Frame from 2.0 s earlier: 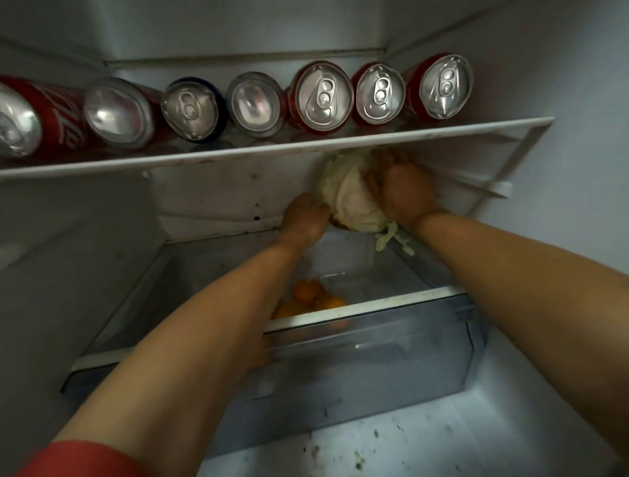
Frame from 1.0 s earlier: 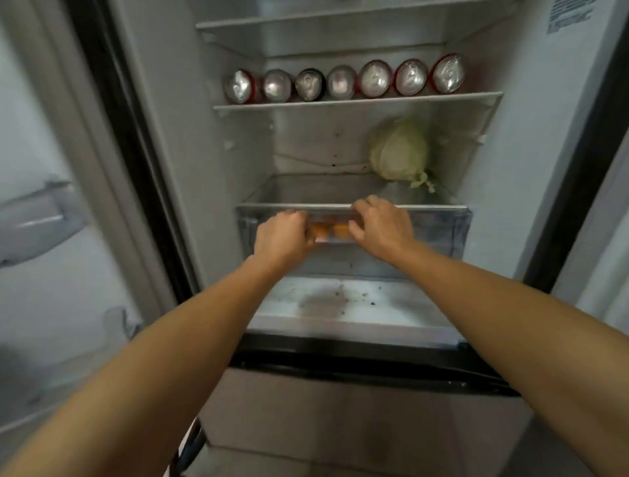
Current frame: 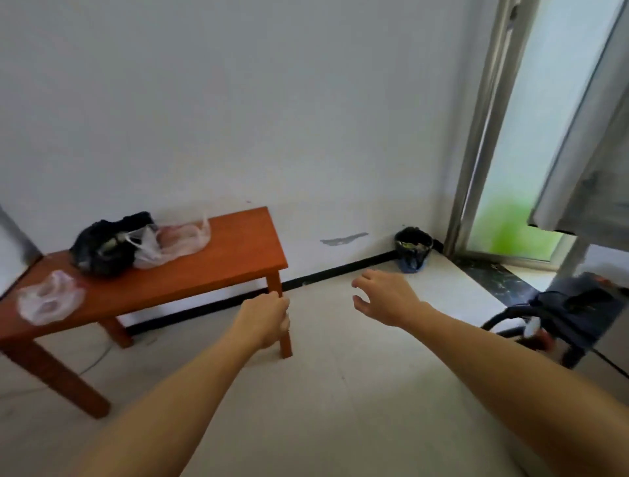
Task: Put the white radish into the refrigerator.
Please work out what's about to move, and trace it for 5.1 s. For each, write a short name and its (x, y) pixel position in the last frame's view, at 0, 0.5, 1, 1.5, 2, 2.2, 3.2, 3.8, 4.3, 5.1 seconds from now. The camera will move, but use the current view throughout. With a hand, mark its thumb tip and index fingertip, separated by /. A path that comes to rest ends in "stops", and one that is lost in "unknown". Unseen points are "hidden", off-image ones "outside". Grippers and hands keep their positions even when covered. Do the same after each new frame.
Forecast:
white radish: hidden hidden hidden hidden hidden hidden (43, 194) (43, 194) (43, 194) (36, 216)
black plastic bag: (108, 246) (108, 246) (108, 246) (108, 246) (108, 246) (105, 245) (113, 267) (101, 265) stops
left hand: (291, 310)/(285, 310) (137, 314)/(136, 315) (84, 274)/(83, 277) (68, 232)/(68, 234) (106, 214)/(108, 215) (113, 221)/(117, 222) (90, 256)/(95, 244) (89, 247)/(89, 251) (66, 263)/(79, 249) (58, 269)/(68, 259)
right hand: (350, 293)/(351, 278) (188, 287)/(192, 281) (133, 252)/(138, 249) (111, 219)/(119, 221) (129, 205)/(134, 205) (125, 212)/(129, 211) (117, 231)/(126, 233) (115, 230)/(114, 230) (114, 241)/(119, 243) (89, 266)/(92, 254)

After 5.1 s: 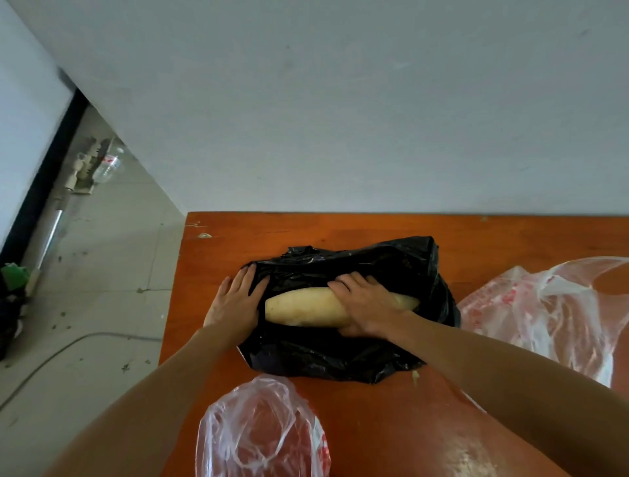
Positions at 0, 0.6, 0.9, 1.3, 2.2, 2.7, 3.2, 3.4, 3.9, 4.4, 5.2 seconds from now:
white radish: (336, 307) (477, 318) outside hidden hidden hidden hidden hidden hidden hidden hidden
black plastic bag: (346, 315) (343, 323) (397, 372) (397, 372) hidden hidden hidden hidden hidden hidden hidden
left hand: (255, 303)/(265, 270) (283, 298)/(288, 275) (399, 329)/(404, 301) outside unknown
right hand: (338, 331)/(328, 280) (362, 278)/(382, 211) (541, 339)/(608, 248) outside unknown

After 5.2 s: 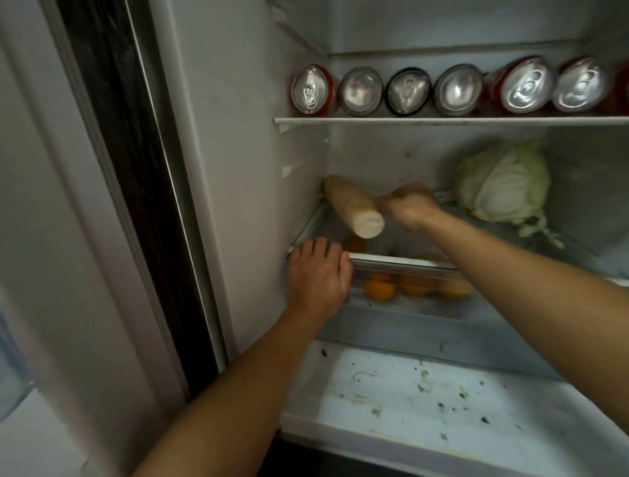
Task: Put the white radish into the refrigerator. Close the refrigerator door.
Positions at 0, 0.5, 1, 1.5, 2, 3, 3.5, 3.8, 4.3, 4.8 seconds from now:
left refrigerator door with torn white paper: (49, 315) (49, 315) (49, 315) (49, 315) outside (262, 178) (295, 164) (309, 180) (284, 182) (313, 183)
left hand: (340, 252)/(332, 262) (345, 344)/(339, 322) outside outside unknown
right hand: (373, 197)/(383, 208) (456, 300)/(466, 295) outside unknown

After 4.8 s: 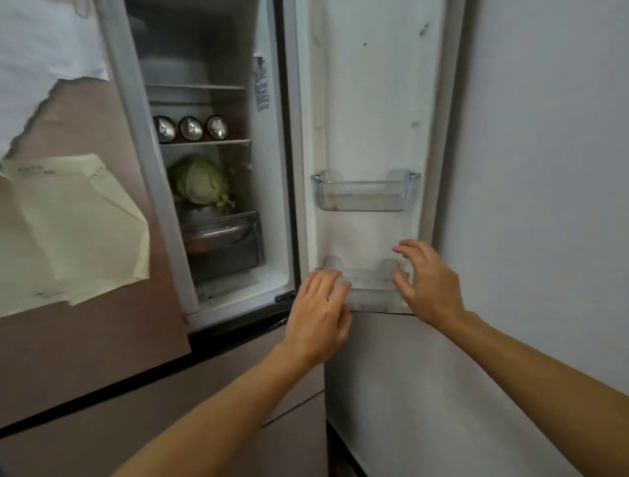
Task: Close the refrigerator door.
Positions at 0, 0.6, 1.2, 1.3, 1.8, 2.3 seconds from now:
right refrigerator door with yellowish paper: (371, 152) (364, 161) (286, 176) (256, 174) (247, 156) (250, 168)
left hand: (342, 308)/(344, 287) (389, 306)/(373, 313) (241, 352)/(234, 328) (222, 351)/(218, 329) (184, 268)/(175, 235) (172, 259)/(163, 230)
right hand: (396, 267)/(395, 250) (430, 243)/(448, 225) (304, 313)/(340, 261) (282, 315)/(301, 267) (225, 275)/(222, 242) (218, 271)/(208, 242)

